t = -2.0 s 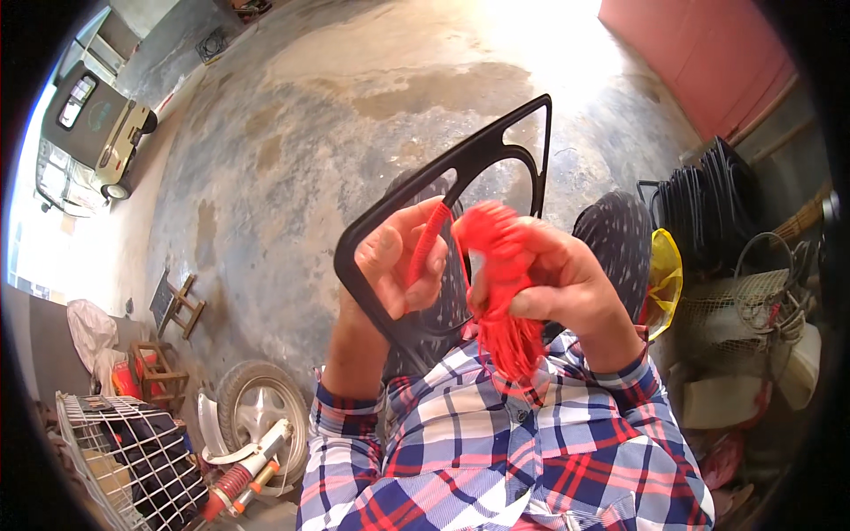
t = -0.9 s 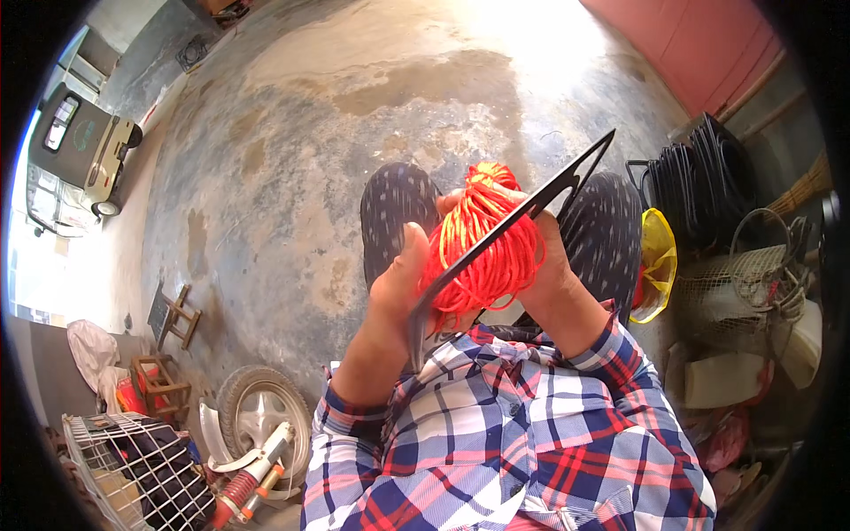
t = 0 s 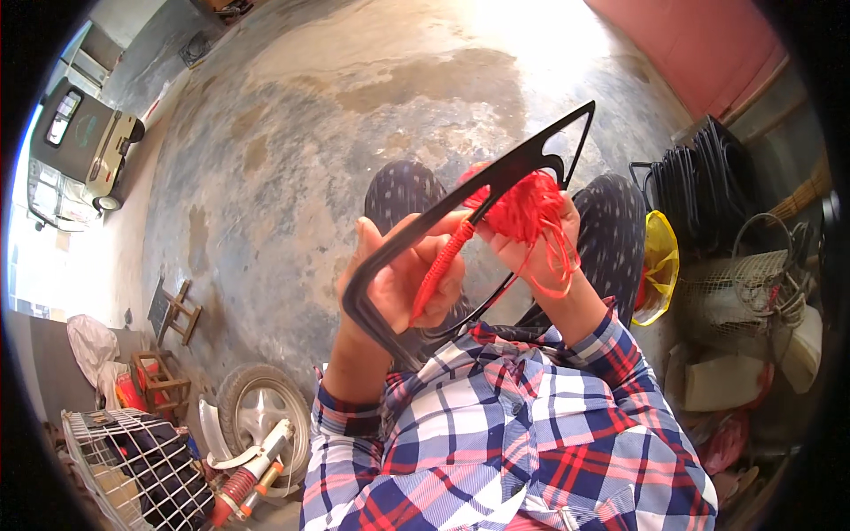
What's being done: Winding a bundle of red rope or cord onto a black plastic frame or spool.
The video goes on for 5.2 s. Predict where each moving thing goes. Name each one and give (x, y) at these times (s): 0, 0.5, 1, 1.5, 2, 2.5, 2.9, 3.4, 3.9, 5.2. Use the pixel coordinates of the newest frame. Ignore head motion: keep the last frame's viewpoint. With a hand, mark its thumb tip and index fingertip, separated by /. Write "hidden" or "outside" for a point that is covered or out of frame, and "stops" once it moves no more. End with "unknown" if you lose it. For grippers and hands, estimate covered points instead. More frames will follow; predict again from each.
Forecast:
black plastic frame: (481, 239) (450, 232) (427, 229) (421, 227) (456, 230) (518, 251) (431, 237) (379, 234) (388, 226) (455, 229)
bundle of red cord: (521, 206) (498, 232) (520, 238) (511, 213) (447, 243) (472, 253) (594, 250) (634, 278) (556, 232) (535, 243)
left hand: (339, 216)/(463, 208) (416, 239)/(432, 195) (389, 232)/(406, 187) (360, 233)/(395, 192) (419, 233)/(452, 206) (399, 218)/(480, 222) (320, 228)/(402, 201) (318, 248)/(333, 196) (322, 240)/(345, 197) (326, 230)/(440, 209)
right hand: (553, 189)/(513, 168) (522, 238)/(490, 204) (558, 191)/(506, 192) (530, 200)/(500, 170) (480, 238)/(462, 225) (504, 192)/(465, 191) (625, 189)/(590, 196) (676, 205)/(653, 225) (581, 186)/(553, 179) (551, 197)/(519, 193)

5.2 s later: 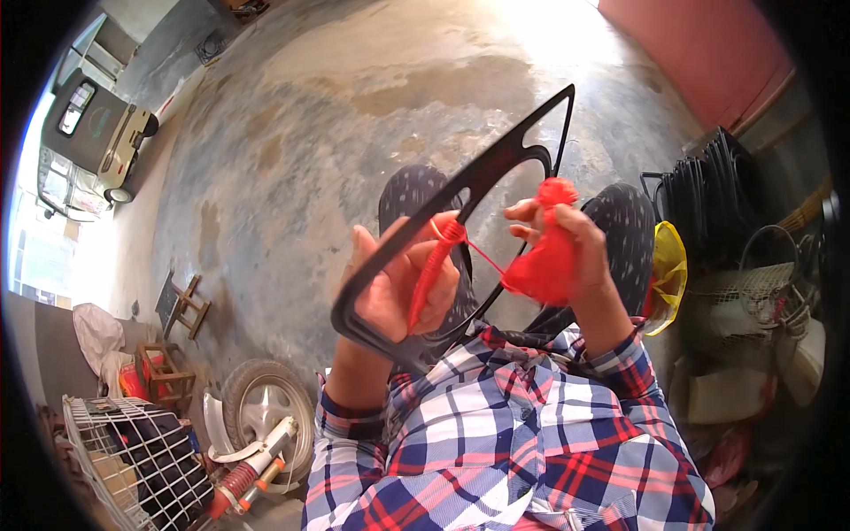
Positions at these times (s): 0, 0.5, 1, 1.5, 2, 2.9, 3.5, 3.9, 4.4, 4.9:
black plastic frame: (471, 232) (404, 229) (397, 232) (460, 226) (537, 270) (418, 232) (415, 235) (439, 235) (480, 236) (527, 260)
bundle of red cord: (547, 250) (657, 257) (625, 268) (457, 281) (481, 300) (621, 263) (585, 284) (514, 252) (462, 253) (475, 299)
left hand: (344, 229)/(457, 213) (334, 243)/(358, 198) (331, 243)/(345, 195) (340, 219)/(448, 196) (430, 246)/(490, 231) (367, 239)/(387, 185) (363, 237)/(381, 193) (372, 233)/(414, 191) (429, 238)/(469, 208) (435, 240)/(493, 221)
right hand: (565, 205)/(533, 200) (685, 196)/(665, 220) (649, 210)/(621, 229) (468, 276)/(460, 234) (493, 223)/(444, 228) (664, 195)/(631, 217) (616, 217)/(586, 241) (540, 255)/(509, 212) (515, 210)/(493, 215) (497, 226)/(444, 232)

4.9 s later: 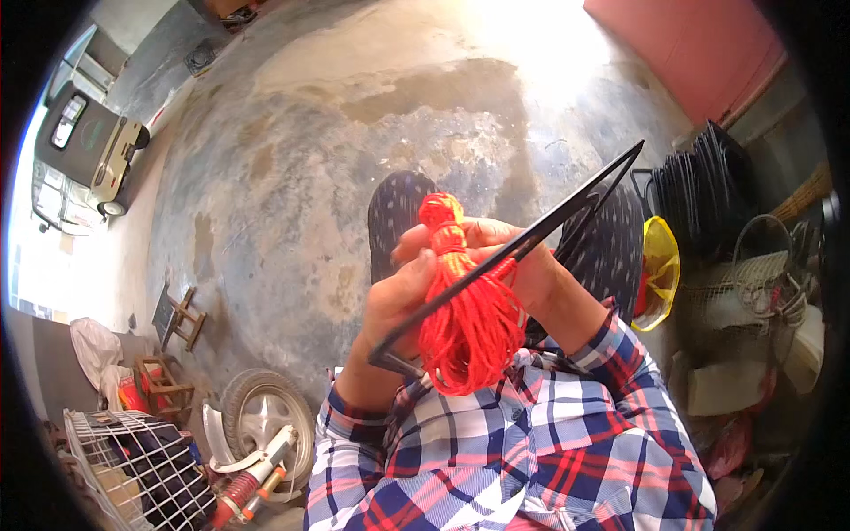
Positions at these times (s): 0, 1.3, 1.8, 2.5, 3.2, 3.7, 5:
black plastic frame: (511, 263) (400, 240) (432, 231) (532, 279) (427, 240) (424, 237) (523, 266)
bundle of red cord: (462, 303) (569, 277) (459, 301) (481, 301) (583, 244) (519, 243) (439, 223)
left hand: (419, 247)/(478, 225) (334, 249)/(355, 197) (315, 244)/(403, 205) (425, 251)/(480, 235) (376, 252)/(403, 197) (369, 244)/(397, 197) (390, 246)/(493, 249)
right hand: (481, 230)/(430, 237) (592, 216)/(557, 240) (472, 299)/(447, 256) (489, 227)/(431, 233) (629, 186)/(590, 210) (547, 194)/(514, 198) (481, 149)/(440, 147)

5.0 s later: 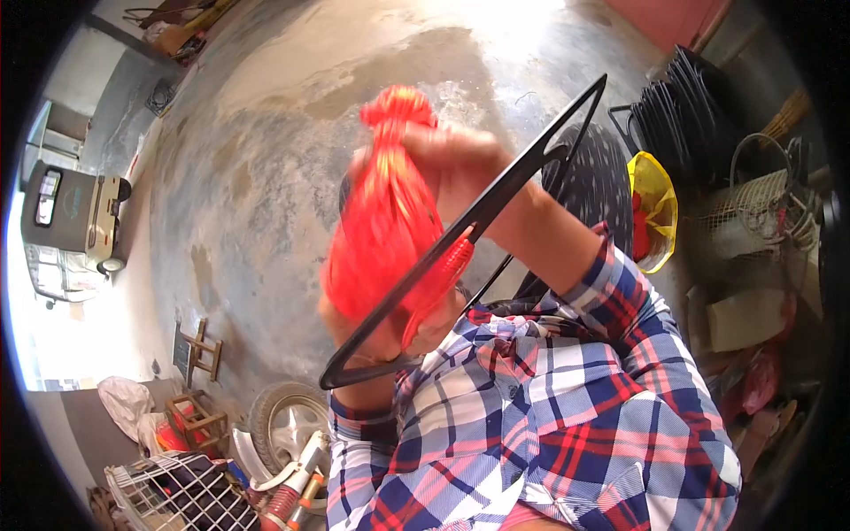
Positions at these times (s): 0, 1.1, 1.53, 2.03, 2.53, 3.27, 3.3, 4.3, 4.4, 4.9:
black plastic frame: (481, 239) (388, 227) (380, 222) (392, 211) (457, 231) (395, 217) (396, 217) (389, 220) stops
bundle of red cord: (385, 212) (450, 224) (419, 233) (361, 252) (409, 288) (490, 196) (482, 200) (432, 209) (442, 209) (508, 111)
left hand: (340, 247)/(444, 227) (305, 242)/(329, 203) (303, 242)/(316, 201) (261, 254)/(352, 190) (332, 247)/(396, 213) (338, 252)/(350, 192) (339, 252)/(349, 191) (326, 235)/(345, 191) (321, 235)/(341, 192) (311, 243)/(328, 201)
right hand: (410, 127)/(370, 135) (436, 174)/(414, 200) (417, 204)/(392, 208) (357, 253)/(362, 209) (402, 211)/(373, 221) (545, 134)/(488, 168) (541, 138)/(478, 179) (463, 190)/(421, 159) (479, 199)/(430, 153) (559, 82)/(531, 69)

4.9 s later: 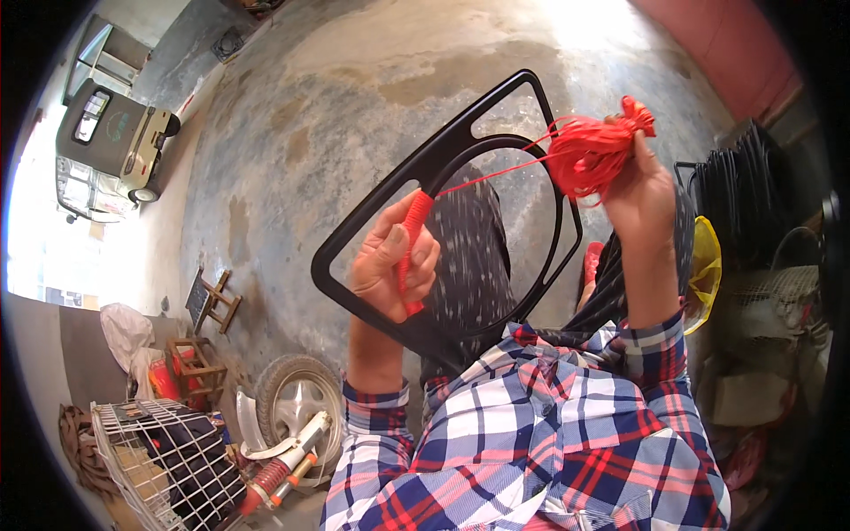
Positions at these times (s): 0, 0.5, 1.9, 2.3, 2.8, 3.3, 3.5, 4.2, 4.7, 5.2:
black plastic frame: (471, 226) (486, 226) (468, 222) (424, 226) (464, 222) (481, 217) (484, 218) (481, 201) (509, 205) (525, 209)
bundle of red cord: (598, 149) (495, 284) (639, 225) (699, 246) (525, 227) (492, 233) (496, 236) (510, 178) (490, 138) (535, 137)
left hand: (393, 229)/(415, 190) (372, 217)/(444, 194) (357, 212)/(423, 183) (348, 229)/(367, 192) (395, 227)/(412, 183) (421, 226)/(434, 185) (425, 222)/(440, 185) (407, 240)/(422, 182) (438, 270)/(438, 220) (464, 257)/(467, 219)
right hand: (649, 135)/(627, 115) (505, 284)/(483, 231) (681, 174)/(644, 166) (728, 192)/(711, 202) (513, 205)/(500, 195) (471, 199)/(470, 195) (472, 205)/(471, 204) (507, 166)/(497, 149) (548, 129)/(526, 113) (587, 124)/(574, 121)

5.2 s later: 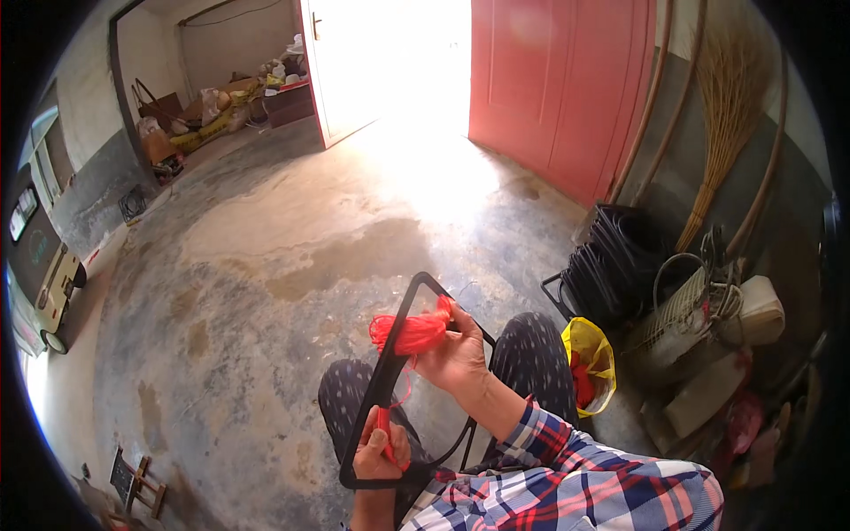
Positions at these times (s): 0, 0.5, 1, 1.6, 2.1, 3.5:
black plastic frame: (416, 385) (419, 388) (396, 396) (382, 396) (385, 416) (418, 416)
bundle of red cord: (409, 328) (406, 342) (488, 345) (472, 431) (455, 454) (432, 405)
left hand: (378, 434)/(372, 405) (386, 435)/(383, 406) (367, 428)/(366, 399) (339, 430)/(342, 407) (330, 402)/(350, 403) (376, 402)/(374, 393)
right hand: (447, 304)/(437, 305) (443, 323)/(432, 332) (523, 301)/(504, 309) (449, 405)/(442, 414) (423, 441)/(414, 449) (424, 386)/(417, 386)

